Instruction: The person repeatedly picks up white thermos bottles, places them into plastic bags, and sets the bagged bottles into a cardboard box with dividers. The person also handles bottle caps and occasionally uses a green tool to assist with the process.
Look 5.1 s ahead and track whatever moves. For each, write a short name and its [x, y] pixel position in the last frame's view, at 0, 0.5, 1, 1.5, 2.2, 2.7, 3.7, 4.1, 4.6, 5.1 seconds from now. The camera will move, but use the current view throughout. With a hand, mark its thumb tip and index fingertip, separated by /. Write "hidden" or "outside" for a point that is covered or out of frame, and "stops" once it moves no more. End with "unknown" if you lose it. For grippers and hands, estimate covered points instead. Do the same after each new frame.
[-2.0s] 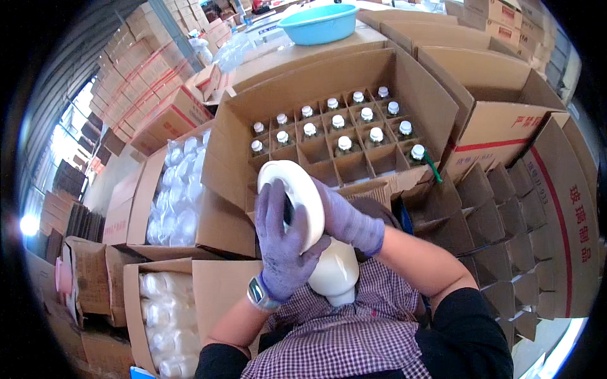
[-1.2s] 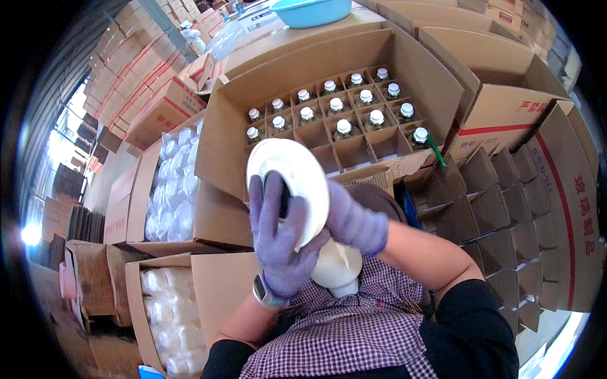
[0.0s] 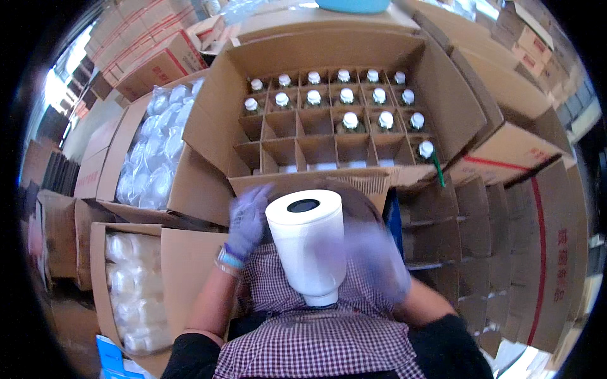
white thermos jug: [309, 250] [330, 316] [305, 316] [316, 308] [328, 270] [342, 291] [314, 245] stops
white thermos base with black plug: [303, 207] [342, 283] [342, 299] [350, 294] [354, 252] [370, 273] [328, 189] [354, 179] [354, 179] hidden
green-handled tool: [438, 171] [438, 171] [438, 171] [438, 171] [452, 164] [397, 284] [439, 133] hidden hidden hidden
clear plastic bag: hidden hidden hidden hidden hidden hidden hidden [136, 292] [115, 303] [309, 123]
left hand: [276, 205]/[273, 192] [357, 231]/[370, 223] [302, 304]/[323, 255] [309, 308]/[325, 259] [297, 283]/[312, 239] [313, 275]/[350, 251] [309, 284]/[290, 237] [137, 273]/[107, 273] [92, 289]/[104, 288] [168, 101]/[258, 59]
right hand: [328, 223]/[331, 205] [342, 359]/[295, 347] [350, 335]/[298, 308] [347, 337]/[298, 296] [441, 157]/[452, 159] [402, 320]/[387, 311] [428, 140]/[437, 135] [442, 161]/[451, 145] [427, 146]/[433, 121] [287, 187]/[295, 153]

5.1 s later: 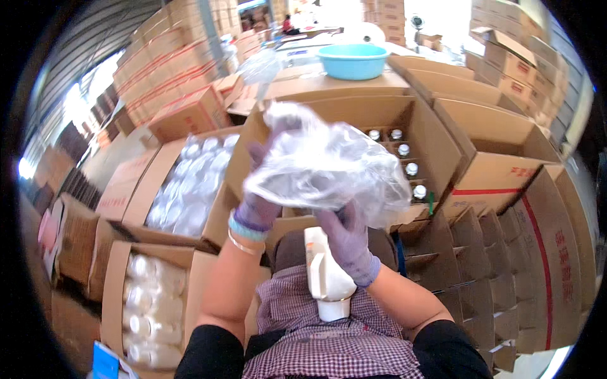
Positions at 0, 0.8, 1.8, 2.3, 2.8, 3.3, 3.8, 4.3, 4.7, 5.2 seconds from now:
white thermos jug: [329, 270] [329, 270] [329, 270] [335, 261] [351, 245] [498, 303] [495, 367] hidden hidden hidden
clear plastic bag: [327, 169] [357, 174] [320, 200] [336, 242] [345, 233] [499, 294] [495, 364] hidden hidden hidden
white thermos jug: hidden hidden hidden hidden hidden hidden hidden hidden [160, 345] [132, 317]
left hand: [245, 144]/[296, 126] [341, 208]/[336, 191] [287, 210]/[294, 209] [322, 298]/[313, 289] [312, 230]/[320, 225] [407, 342]/[433, 327] [328, 266]/[340, 257] [130, 281]/[123, 276] [150, 323]/[125, 321] [119, 302]/[94, 287]
right hand: [312, 212]/[317, 192] [344, 196]/[352, 174] [349, 224]/[348, 215] [357, 310]/[359, 294] [331, 319]/[355, 277] [497, 337]/[512, 324] outside/[506, 378] [508, 292]/[517, 285] [469, 214]/[469, 206] [306, 243]/[300, 221]

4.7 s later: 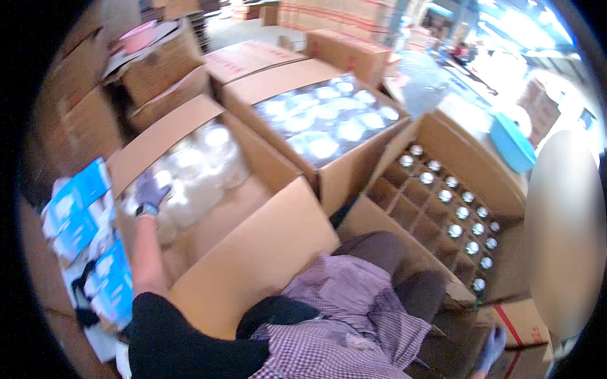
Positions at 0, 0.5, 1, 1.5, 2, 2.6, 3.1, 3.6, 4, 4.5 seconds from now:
white thermos jug: [161, 216] [168, 179] [407, 317] [397, 264] [355, 215] [410, 268] [418, 279] [480, 294] [477, 315] [479, 325]
white thermos cap: hidden [159, 140] [446, 335] [448, 315] [475, 287] [490, 269] stops
white thermos base with black plug: hidden hidden hidden [395, 233] [324, 192] [393, 236] [405, 245] [435, 210] [427, 219] [427, 219]
silver glass thermos liner: [454, 231] [454, 231] [454, 231] [454, 231] [454, 231] [454, 231] [454, 231] [454, 231] [455, 233] [479, 217]
left hand: [170, 190]/[147, 170] [166, 154]/[152, 119] [375, 288]/[383, 246] [359, 203]/[365, 223] [315, 196]/[323, 188] [362, 217]/[375, 230] [394, 243]/[391, 246] [432, 210]/[425, 203] [455, 239]/[458, 220] [465, 223]/[481, 194]
right hand: [491, 327]/[494, 322] [425, 263]/[434, 242] [416, 337]/[451, 314] [417, 329]/[439, 309] [480, 257]/[500, 249] [428, 311]/[460, 276] [437, 302]/[458, 285] [465, 340]/[488, 334] [475, 346]/[490, 346] [501, 359]/[503, 349]

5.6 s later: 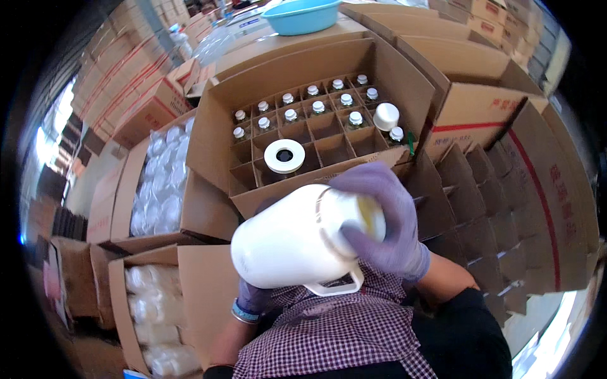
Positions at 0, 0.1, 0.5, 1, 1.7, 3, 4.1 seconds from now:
white thermos jug: [299, 239] [290, 267] [292, 292] [289, 287] [271, 229] [277, 238] [297, 218]
white thermos base with black plug: [285, 156] [285, 156] [285, 156] [285, 156] [285, 156] [285, 156] [243, 155]
silver glass thermos liner: hidden hidden [303, 287] [299, 286] [310, 221] [266, 247] [291, 198]
left hand: [275, 257]/[269, 231] [278, 258]/[279, 229] [276, 266]/[285, 237] [269, 264]/[283, 237] [217, 250]/[236, 227] [221, 254]/[220, 255] [235, 171]/[255, 156]
right hand: [341, 233]/[340, 185] [310, 295]/[292, 233] [299, 325]/[258, 261] [292, 323]/[265, 257] [287, 255]/[284, 190] [321, 227]/[307, 241] [268, 177]/[239, 142]

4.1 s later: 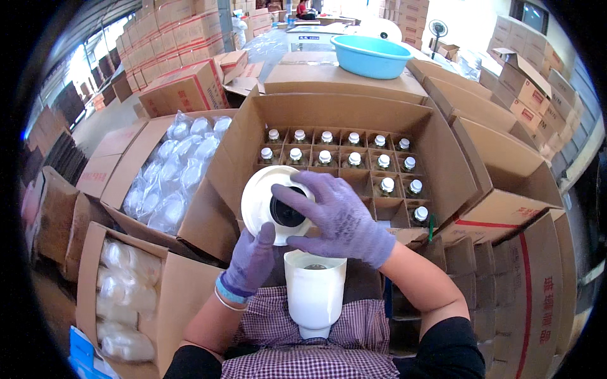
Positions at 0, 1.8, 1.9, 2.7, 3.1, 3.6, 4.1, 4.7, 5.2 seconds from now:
white thermos jug: [315, 289] [316, 287] [315, 287] [321, 280] [297, 343] [310, 339] [339, 322] [325, 322] [324, 307]
white thermos base with black plug: [279, 205] [326, 243] [324, 244] [322, 247] [313, 360] [331, 340] [374, 292] [347, 300] [332, 287]
left hand: [266, 220]/[287, 203] [306, 256]/[317, 245] [304, 253]/[315, 245] [273, 250]/[273, 244] [323, 274]/[331, 250] [307, 330]/[320, 293] [334, 334]/[329, 293] [313, 332]/[309, 294] [296, 323]/[299, 291]
right hand: [296, 234]/[279, 189] [337, 257]/[327, 242] [337, 255]/[326, 243] [328, 317]/[304, 290] [318, 369]/[282, 357] [332, 354]/[296, 321] [351, 295]/[340, 273] [333, 314]/[318, 275] [431, 222]/[435, 221]

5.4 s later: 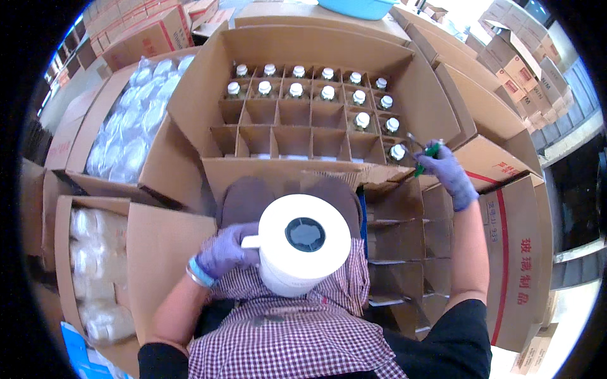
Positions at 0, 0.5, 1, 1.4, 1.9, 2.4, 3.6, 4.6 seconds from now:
green-handled tool: [426, 156] [359, 283] [366, 218] [390, 188] [405, 168] stops
white thermos jug: [297, 252] [308, 281] [320, 259] [305, 229] [285, 231] [285, 231] [285, 231] [273, 248]
white thermos cap: hidden hidden hidden [302, 283] [288, 279] [288, 279] [288, 279] hidden
white thermos base with black plug: [304, 234] [325, 275] [346, 228] [316, 182] [298, 175] [298, 175] hidden [276, 234]
clear plastic bag: [110, 318] [110, 318] [110, 318] [110, 318] [112, 338] [46, 273] [293, 134] [264, 192]
left hand: [268, 260]/[277, 235] [280, 269]/[312, 239] [304, 293]/[282, 241] [265, 264]/[251, 225] [103, 336]/[90, 335] unknown
right hand: [418, 157]/[420, 156] [362, 300]/[360, 295] [345, 212]/[355, 211] [401, 151]/[406, 145] [411, 155]/[423, 145] [302, 226]/[287, 132] [331, 162]/[337, 155] [324, 263]/[322, 253]

